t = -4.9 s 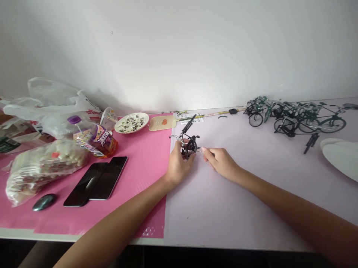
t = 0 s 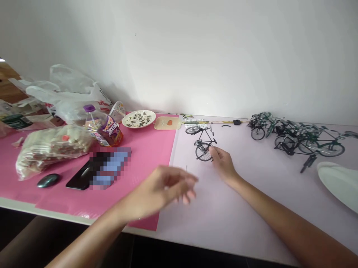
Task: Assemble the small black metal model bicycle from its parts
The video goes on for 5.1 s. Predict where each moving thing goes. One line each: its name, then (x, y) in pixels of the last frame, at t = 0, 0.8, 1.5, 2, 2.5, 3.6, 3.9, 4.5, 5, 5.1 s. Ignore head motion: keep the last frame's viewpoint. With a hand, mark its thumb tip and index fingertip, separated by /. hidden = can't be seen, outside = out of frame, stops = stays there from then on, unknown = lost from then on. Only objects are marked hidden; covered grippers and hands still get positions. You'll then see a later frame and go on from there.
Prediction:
left hand: (188, 172)/(189, 173) (203, 149)/(202, 152) (190, 142)/(183, 143) (189, 141)/(184, 139) (190, 143)/(186, 143) (197, 149)/(195, 147) (199, 150)/(196, 147) stops
right hand: (210, 147)/(217, 159) (214, 148)/(209, 157) (184, 175)/(187, 172) (197, 168)/(198, 170) (199, 158)/(201, 163) (205, 147)/(214, 158) (203, 148)/(204, 156) (203, 148)/(206, 158) (202, 151)/(203, 156) (202, 151)/(203, 157)

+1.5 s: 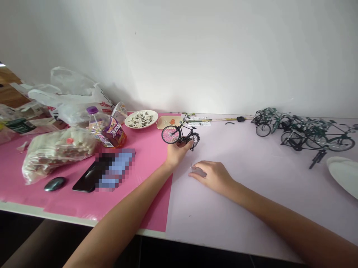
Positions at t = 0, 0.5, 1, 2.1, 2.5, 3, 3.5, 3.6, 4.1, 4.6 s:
left hand: (195, 141)/(188, 142) (194, 140)/(188, 138) (195, 142)/(190, 142) (203, 148)/(200, 146) (205, 149)/(202, 146) (204, 149)/(203, 145) (205, 150)/(203, 146) (205, 150)/(203, 146) (206, 150)/(202, 148) (204, 149)/(202, 148)
right hand: (191, 175)/(192, 172) (203, 167)/(204, 169) (205, 157)/(207, 161) (211, 146)/(220, 157) (209, 147)/(210, 155) (209, 147)/(212, 157) (208, 149)/(208, 155) (208, 149)/(209, 155) (209, 149)/(215, 152) (222, 144)/(221, 149)

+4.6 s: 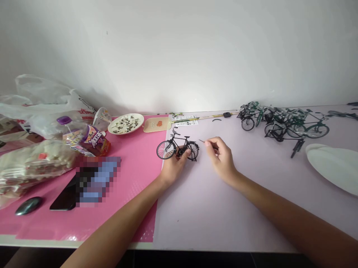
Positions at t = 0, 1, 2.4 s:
left hand: (190, 150)/(189, 149) (195, 153)/(196, 149) (187, 154)/(192, 139)
right hand: (206, 143)/(206, 148) (196, 153)/(195, 155) (197, 153)/(207, 163)

